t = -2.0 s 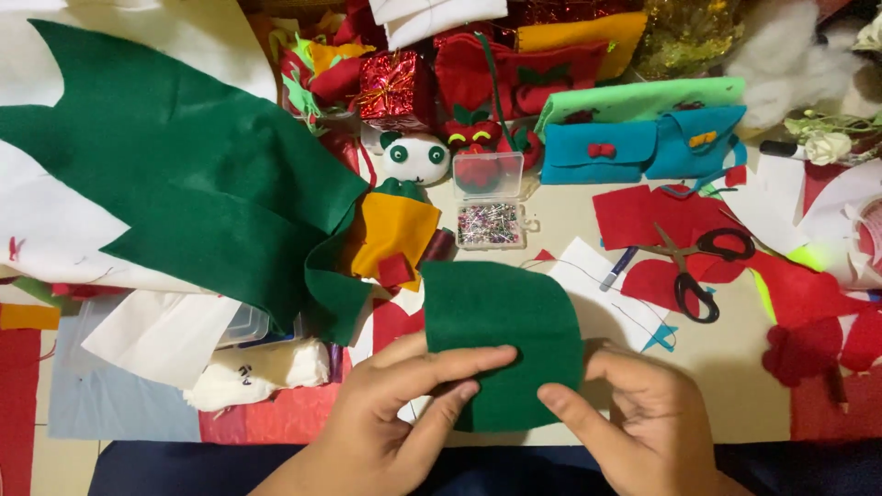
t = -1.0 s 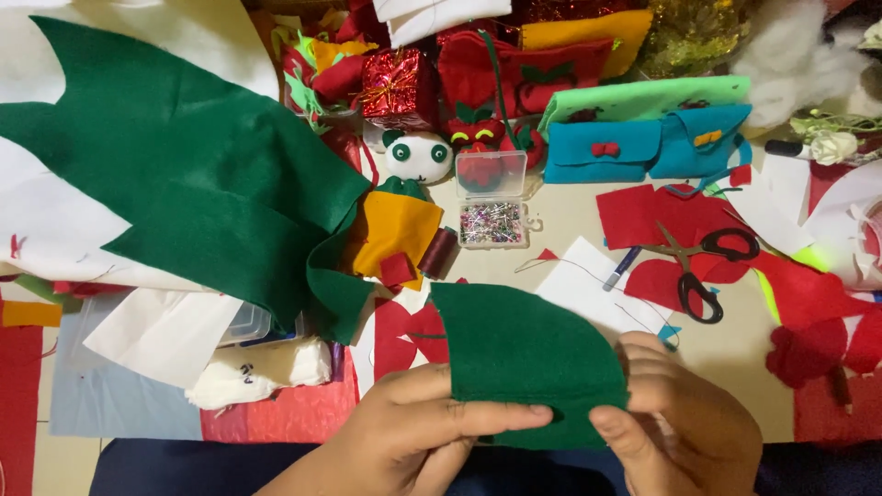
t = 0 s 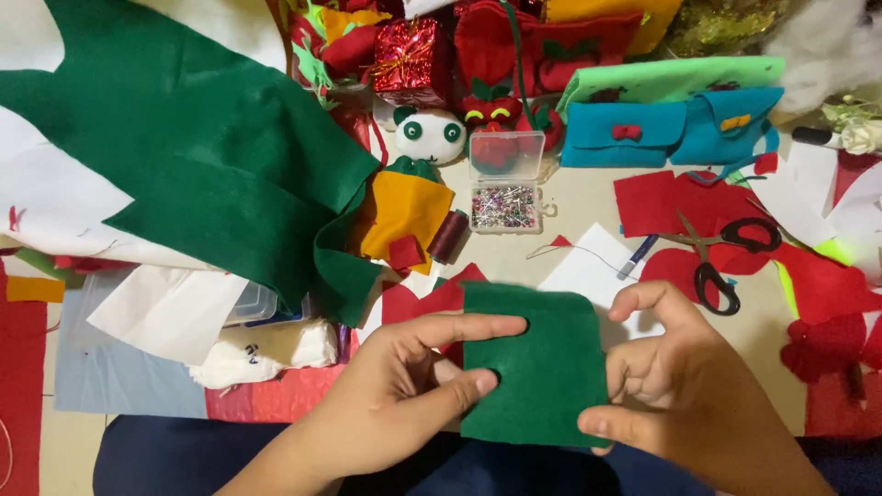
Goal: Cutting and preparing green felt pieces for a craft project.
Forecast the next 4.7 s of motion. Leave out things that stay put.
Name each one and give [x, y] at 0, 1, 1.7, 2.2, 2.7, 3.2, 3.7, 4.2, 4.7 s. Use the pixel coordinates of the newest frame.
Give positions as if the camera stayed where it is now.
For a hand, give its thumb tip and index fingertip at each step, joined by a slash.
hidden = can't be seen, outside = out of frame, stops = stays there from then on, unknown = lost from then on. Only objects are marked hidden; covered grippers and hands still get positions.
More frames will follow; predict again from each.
small green felt rectangle: [532, 365] [544, 358] [569, 377] [575, 374] [567, 366] [518, 307] stops
white felt square: [601, 273] [601, 273] [601, 273] [601, 273] [601, 273] [601, 273] [601, 273] [608, 288] [611, 295]
left hand: [483, 385]/[516, 333] [522, 457]/[497, 370] [457, 439]/[450, 357] [512, 419]/[543, 369] [479, 414]/[547, 388] [462, 387]/[480, 307] [563, 461]/[537, 348] [572, 481]/[574, 374] [578, 481]/[553, 347]
right hand: [598, 429]/[608, 338] [599, 404]/[604, 363] [630, 447]/[650, 392] [637, 471]/[676, 444] [621, 415]/[669, 393] [551, 377]/[535, 318] [558, 366]/[565, 335] [602, 332]/[590, 299] [625, 256]/[627, 248]

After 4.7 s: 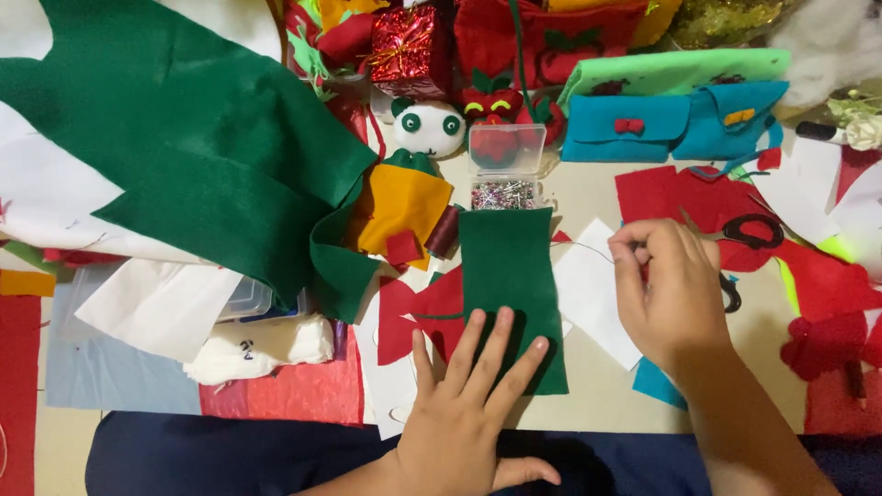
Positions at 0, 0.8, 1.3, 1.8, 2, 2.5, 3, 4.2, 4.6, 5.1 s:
needle with dark thread: [595, 249] [620, 250] [704, 282] hidden hidden hidden hidden hidden hidden hidden
left hand: [568, 477]/[544, 342] [560, 465]/[540, 341] [555, 469]/[532, 334] [704, 466]/[707, 429] outside/[726, 452] outside outside outside/[694, 488] outside/[687, 423] outside
right hand: [617, 251]/[619, 243] [644, 275]/[653, 258] [714, 279]/[695, 273] [755, 404]/[724, 397] [810, 404]/[777, 381] outside [797, 463]/[792, 394] outside/[880, 420] outside outside

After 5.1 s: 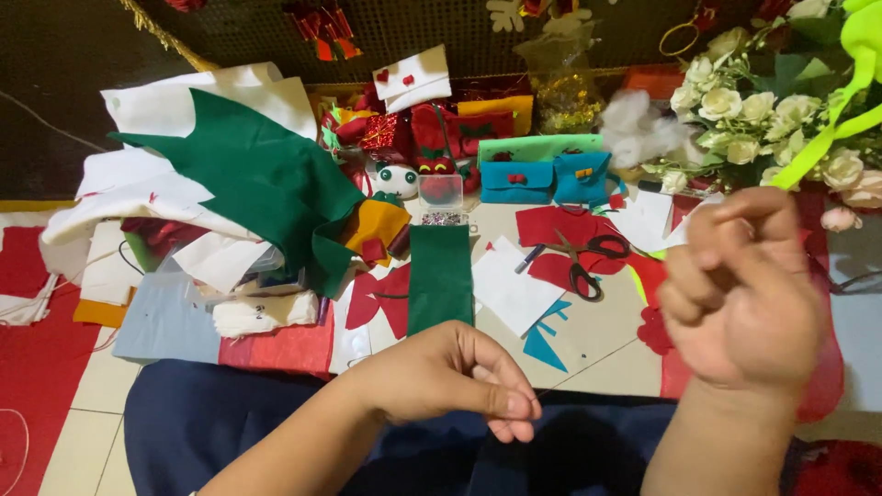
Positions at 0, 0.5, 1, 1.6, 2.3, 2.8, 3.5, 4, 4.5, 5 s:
small green felt rectangle: [441, 285] [441, 285] [441, 285] [441, 285] [443, 287] [450, 342] outside outside outside outside
left hand: [517, 404]/[528, 410] [496, 380]/[505, 389] [480, 372]/[491, 382] [476, 372]/[479, 359] [433, 311]/[404, 300] [429, 334]/[428, 312] outside outside outside outside
right hand: [725, 242]/[739, 212] [854, 217]/[857, 200] [878, 223]/[872, 204] [876, 253]/[865, 238] [830, 252]/[817, 241] outside/[874, 324] outside outside outside outside

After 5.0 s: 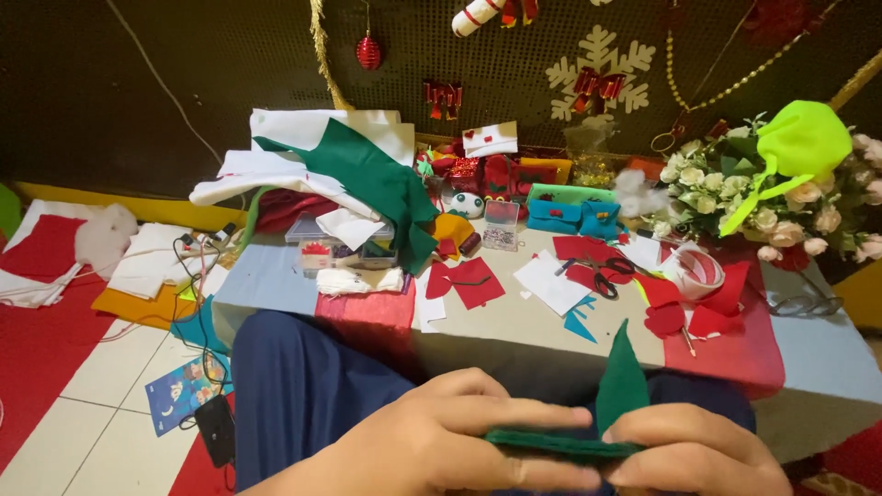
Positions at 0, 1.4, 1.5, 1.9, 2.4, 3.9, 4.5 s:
small green felt rectangle: [586, 435] [459, 337] [451, 326] [458, 318] [470, 335] [500, 319] [498, 320]
black-handled scissors: [604, 273] [604, 273] [604, 273] [604, 273] [598, 268] [549, 389] [544, 393]
needle with dark thread: hidden [554, 299] [526, 306] [506, 302] stops
left hand: [519, 484]/[577, 473] [432, 344]/[435, 331] [424, 336]/[425, 326] [431, 328]/[432, 321] [448, 342]/[448, 334] [463, 358]/[463, 347] [461, 358]/[465, 349]
right hand: [629, 495]/[623, 481] [563, 316]/[556, 307] [544, 325]/[537, 317] [530, 326]/[519, 313] [599, 290]/[616, 271] [600, 392]/[600, 391] [582, 397]/[595, 399]

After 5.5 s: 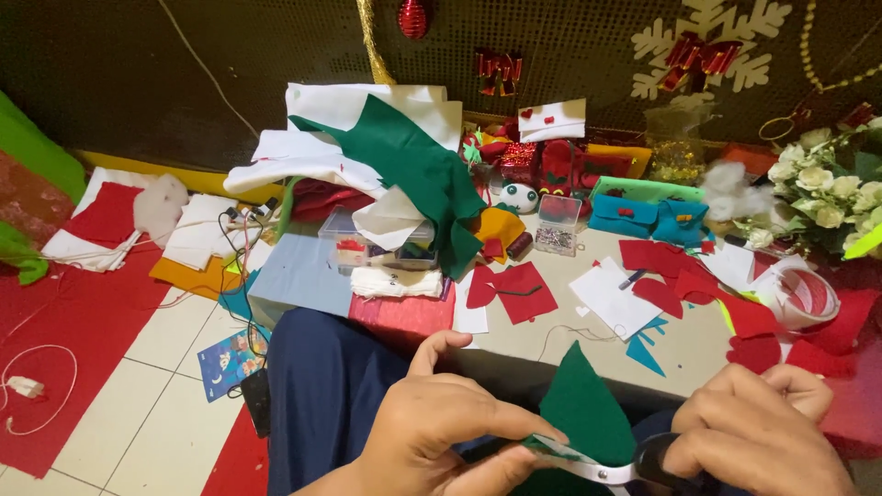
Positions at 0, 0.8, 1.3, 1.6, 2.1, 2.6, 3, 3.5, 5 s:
small green felt rectangle: [579, 434] [579, 460] [570, 434] [587, 418] [589, 413] [587, 409] [584, 415] [608, 430] [580, 409]
black-handled scissors: [623, 473] [781, 452] [775, 450] [793, 441] [800, 428] [794, 426] [801, 415] [794, 465] [794, 405]
left hand: [538, 458]/[541, 447] [539, 453]/[529, 450] outside/[517, 461] outside/[603, 461] [520, 420]/[510, 363] [513, 403]/[506, 374] [513, 415]/[505, 390] [567, 421]/[568, 404] [557, 415]/[556, 399]
right hand: [687, 492]/[683, 465] [781, 482]/[712, 449] [624, 442]/[678, 417] [635, 437]/[653, 434] [652, 457]/[648, 417] [642, 427]/[676, 405] [653, 399]/[706, 371] [623, 438]/[727, 379] [657, 425]/[723, 346]

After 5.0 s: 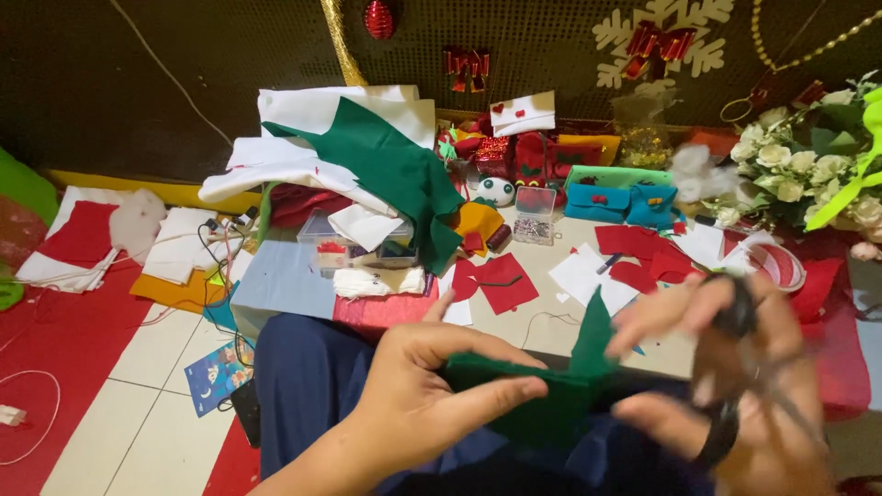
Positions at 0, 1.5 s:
small green felt rectangle: [549, 390] [509, 314]
black-handled scissors: [744, 372] [655, 271]
left hand: [527, 397]/[525, 382] [470, 382]/[494, 379]
right hand: [625, 401]/[680, 321] [581, 316]/[581, 314]

